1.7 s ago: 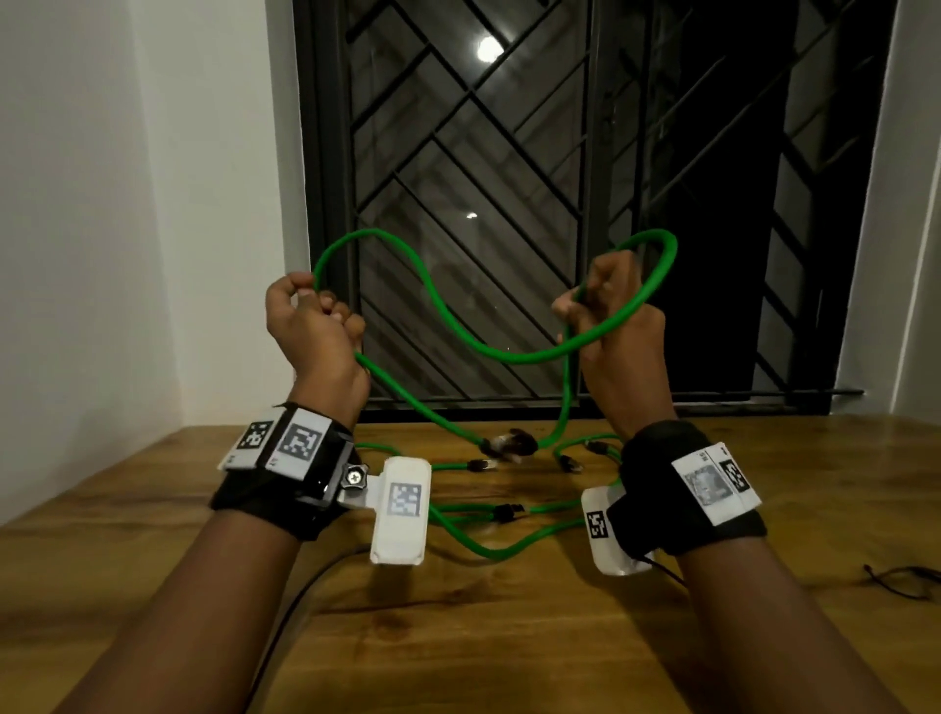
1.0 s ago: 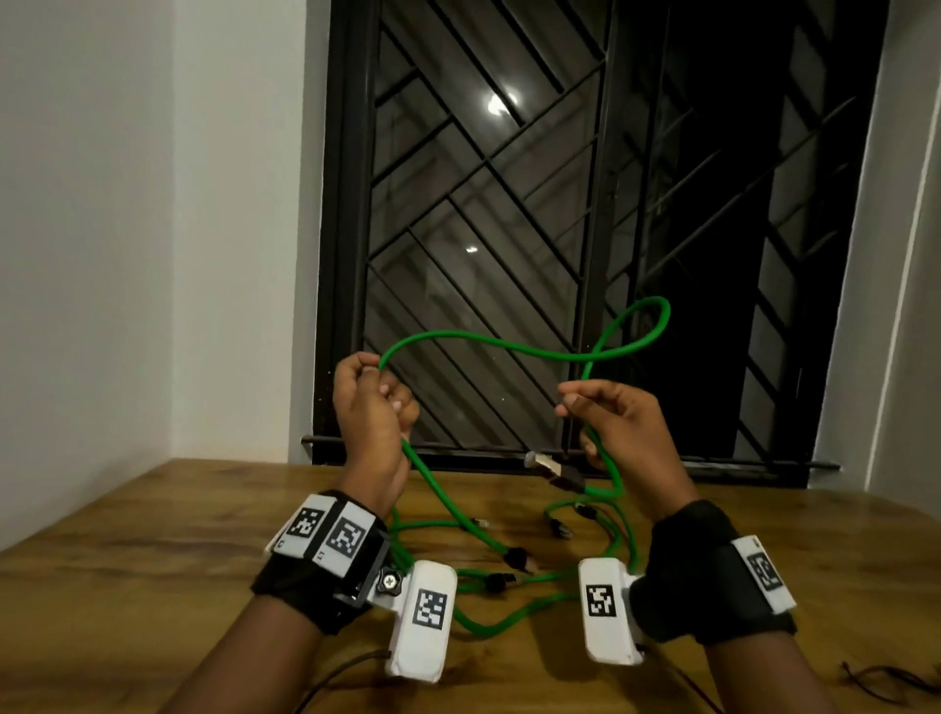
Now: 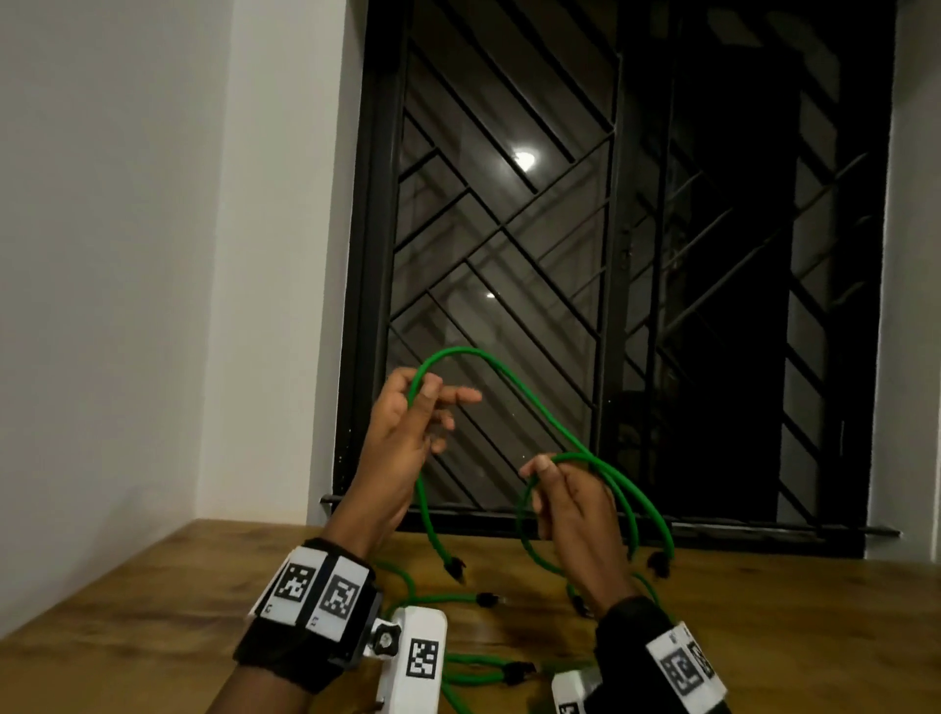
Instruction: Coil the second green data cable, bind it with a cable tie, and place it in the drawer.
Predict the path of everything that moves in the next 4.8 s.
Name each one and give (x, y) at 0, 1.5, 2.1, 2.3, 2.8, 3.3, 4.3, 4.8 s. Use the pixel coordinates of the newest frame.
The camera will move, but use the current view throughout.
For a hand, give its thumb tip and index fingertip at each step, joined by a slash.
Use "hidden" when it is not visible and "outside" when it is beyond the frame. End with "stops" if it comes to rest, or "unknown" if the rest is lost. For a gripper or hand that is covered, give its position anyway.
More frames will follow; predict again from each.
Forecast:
green data cable: (544, 415) (584, 560) (505, 564) (527, 579) (535, 536) (477, 470) (516, 476) (508, 484)
left hand: (434, 380)/(440, 382) (550, 527)/(563, 518) (530, 479)/(522, 487) (518, 470)/(515, 477) (482, 451)/(497, 472) (403, 408)/(428, 372) (479, 463)/(507, 472) (463, 456)/(471, 457)
right hand: (546, 458)/(521, 478) (601, 499)/(614, 551) (544, 465)/(529, 477) (513, 476)/(488, 482) (538, 480)/(565, 437) (491, 517)/(476, 521) (511, 480)/(524, 489) (516, 522)/(527, 503)

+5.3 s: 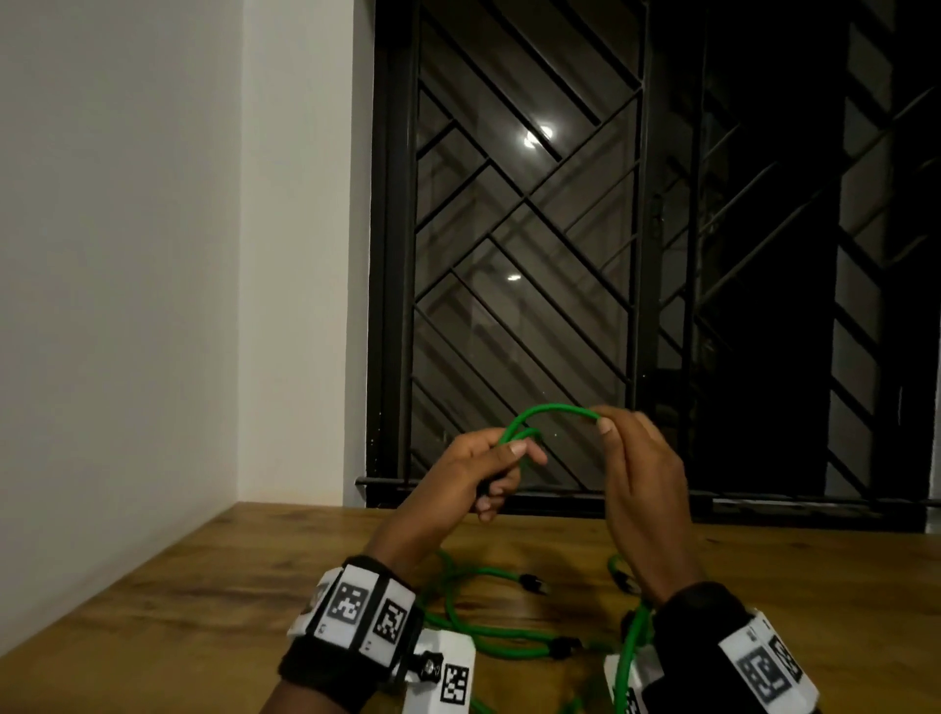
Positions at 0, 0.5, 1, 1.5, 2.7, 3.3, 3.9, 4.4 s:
green data cable: (562, 408) (572, 420) (499, 419) (482, 438) (506, 473) (490, 431) (498, 439) (552, 376)
left hand: (523, 441)/(540, 461) (537, 442)/(550, 481) (442, 387)/(481, 396) (505, 433)/(502, 415) (524, 484)/(501, 467) (440, 416)/(414, 434) (485, 458)/(474, 455) (471, 418)/(462, 459)
right hand: (608, 424)/(584, 419) (646, 414)/(635, 430) (523, 488)/(527, 524) (496, 539)/(514, 560) (543, 479)/(566, 489) (571, 485)/(567, 480) (607, 461)/(594, 411) (622, 436)/(631, 493)

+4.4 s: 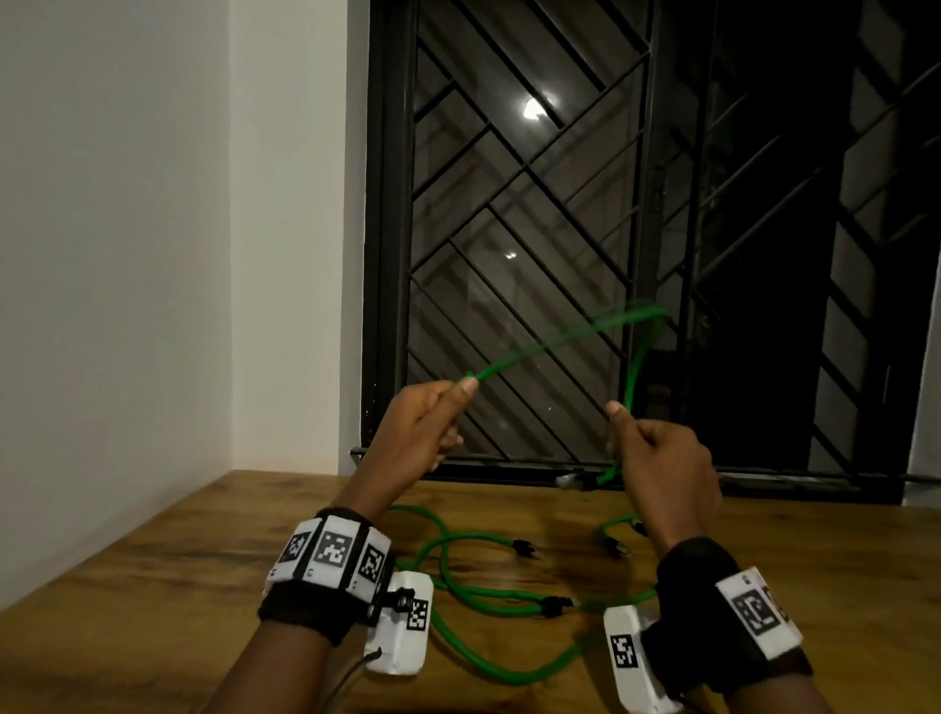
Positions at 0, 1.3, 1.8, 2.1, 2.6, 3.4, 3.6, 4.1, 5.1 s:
green data cable: (551, 343) (454, 433) (465, 446) (505, 438) (547, 463) (509, 436) (494, 421) (470, 413) (479, 419)
left hand: (469, 382)/(460, 423) (370, 356)/(386, 371) (426, 378)/(440, 391) (516, 442)/(510, 441) (541, 447)/(555, 494) (492, 392)/(499, 430) (469, 375)/(478, 405) (433, 369)/(453, 391) (445, 357)/(503, 394)
right hand: (619, 403)/(625, 459) (539, 421)/(535, 454) (523, 426)/(523, 468) (574, 402)/(570, 415) (587, 394)/(596, 406) (603, 401)/(602, 417) (584, 433)/(558, 421) (513, 459)/(515, 449) (507, 464)/(513, 456)

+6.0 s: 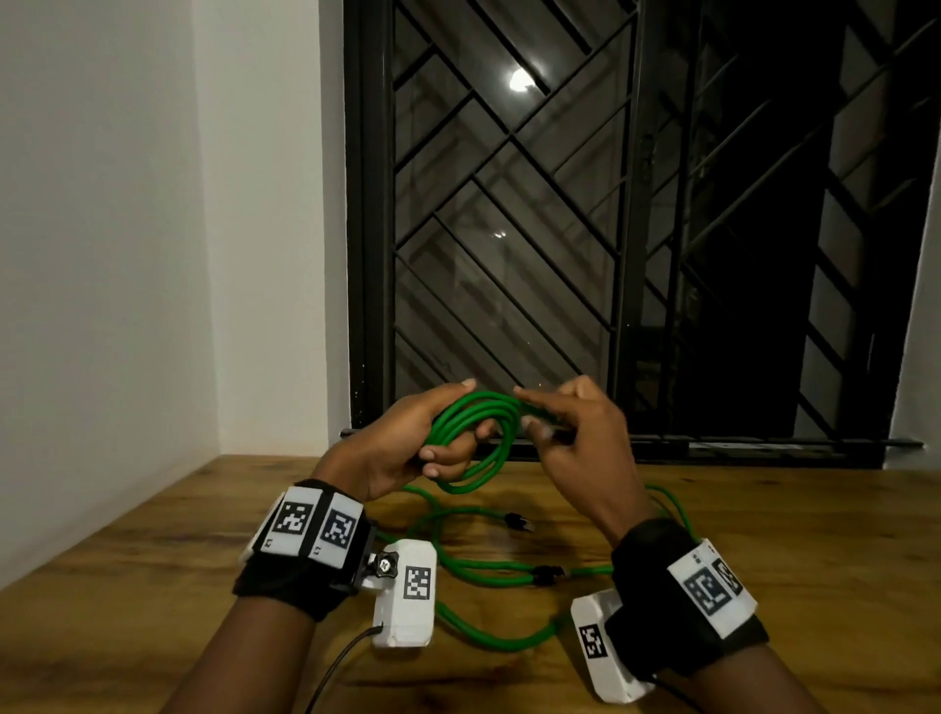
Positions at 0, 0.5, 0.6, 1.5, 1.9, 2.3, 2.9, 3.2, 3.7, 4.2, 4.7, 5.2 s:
green data cable: (476, 434) (490, 427) (500, 435) (470, 390) (458, 389) (485, 382) (512, 389) (512, 402) (520, 424) (534, 426) (533, 423) (510, 428)
left hand: (474, 381)/(483, 439) (485, 376)/(517, 439) (493, 382)/(530, 446) (466, 344)/(506, 360) (473, 348)/(499, 371) (469, 348)/(508, 371) (527, 401)/(548, 404) (530, 408)/(540, 404) (514, 379)/(523, 409) (525, 383)/(528, 410) (532, 403)/(537, 398) (495, 408)/(506, 392)
right hand: (537, 421)/(516, 389) (562, 406)/(555, 397) (582, 392)/(574, 382) (525, 438)/(503, 449) (466, 463)/(467, 451) (508, 398)/(493, 417) (532, 386)/(516, 403) (526, 386)/(514, 398) (545, 380)/(524, 392) (548, 380)/(554, 371) (545, 391)/(546, 362) (519, 395)/(522, 364)

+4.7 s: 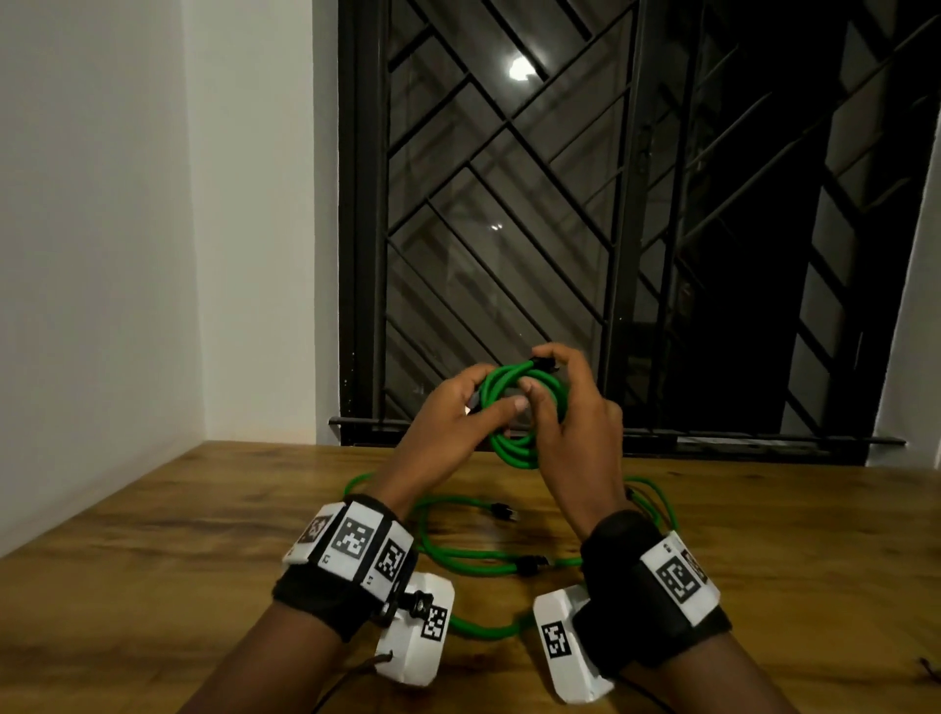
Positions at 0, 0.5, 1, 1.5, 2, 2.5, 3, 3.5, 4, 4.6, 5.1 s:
green data cable: (520, 412) (497, 417) (515, 403) (903, 568) (919, 612) (698, 530) (518, 359) (448, 354) (448, 368) (479, 381) (483, 383)
black cable tie: hidden hidden outside outside outside (785, 531) (614, 380) (479, 327) (477, 376) (473, 357) (472, 360)
left hand: (520, 392)/(525, 387) (482, 396)/(494, 381) (495, 373)/(509, 358) (865, 497)/(881, 494) (874, 537)/(903, 542) (679, 467)/(696, 470) (503, 327)/(513, 320) (435, 334)/(441, 312) (433, 350)/(437, 330) (476, 365)/(453, 346) (462, 350)/(466, 335)
right hand: (534, 380)/(535, 351) (507, 383)/(511, 353) (526, 377)/(530, 330) outside outside outside (610, 388)/(622, 410) (485, 345)/(485, 352) (478, 389)/(486, 393) (479, 384)/(483, 388) (479, 379)/(484, 379)

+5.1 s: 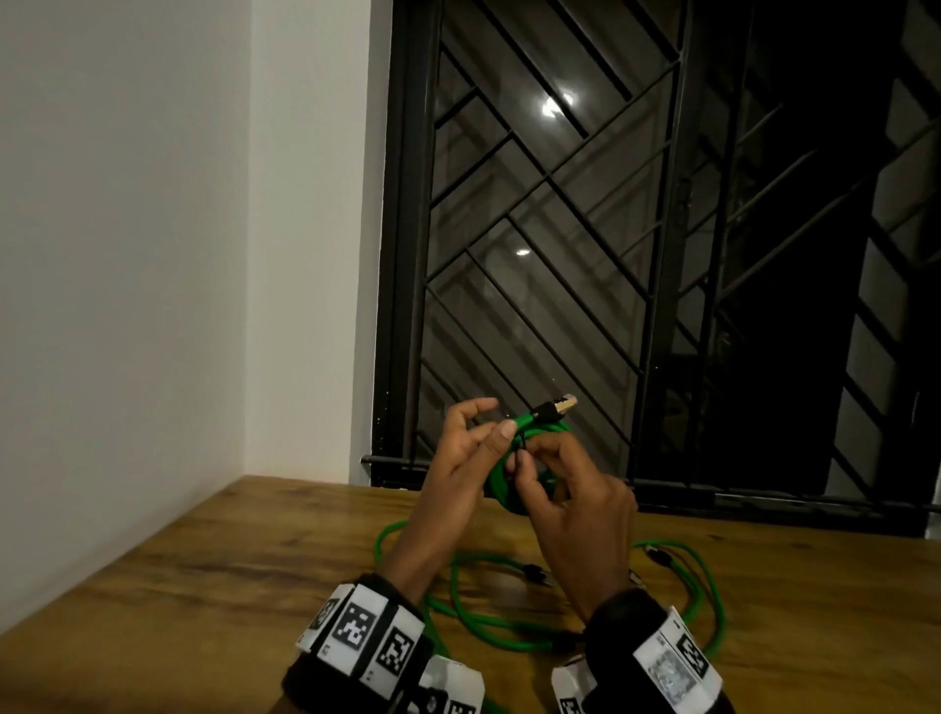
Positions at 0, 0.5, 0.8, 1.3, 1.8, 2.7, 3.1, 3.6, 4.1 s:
green data cable: (526, 461) (521, 480) (518, 487) (519, 482) (518, 480) (506, 471) stops
left hand: (508, 428)/(509, 408) (512, 434)/(519, 436) (513, 437)/(521, 438) (514, 435)/(526, 438) (509, 430)/(521, 446) (491, 418)/(501, 429) stops
right hand: (523, 458)/(528, 456) (526, 451)/(530, 452) (521, 450)/(526, 454) (529, 441)/(530, 442) (528, 442)/(530, 445) (521, 444)/(512, 440) stops

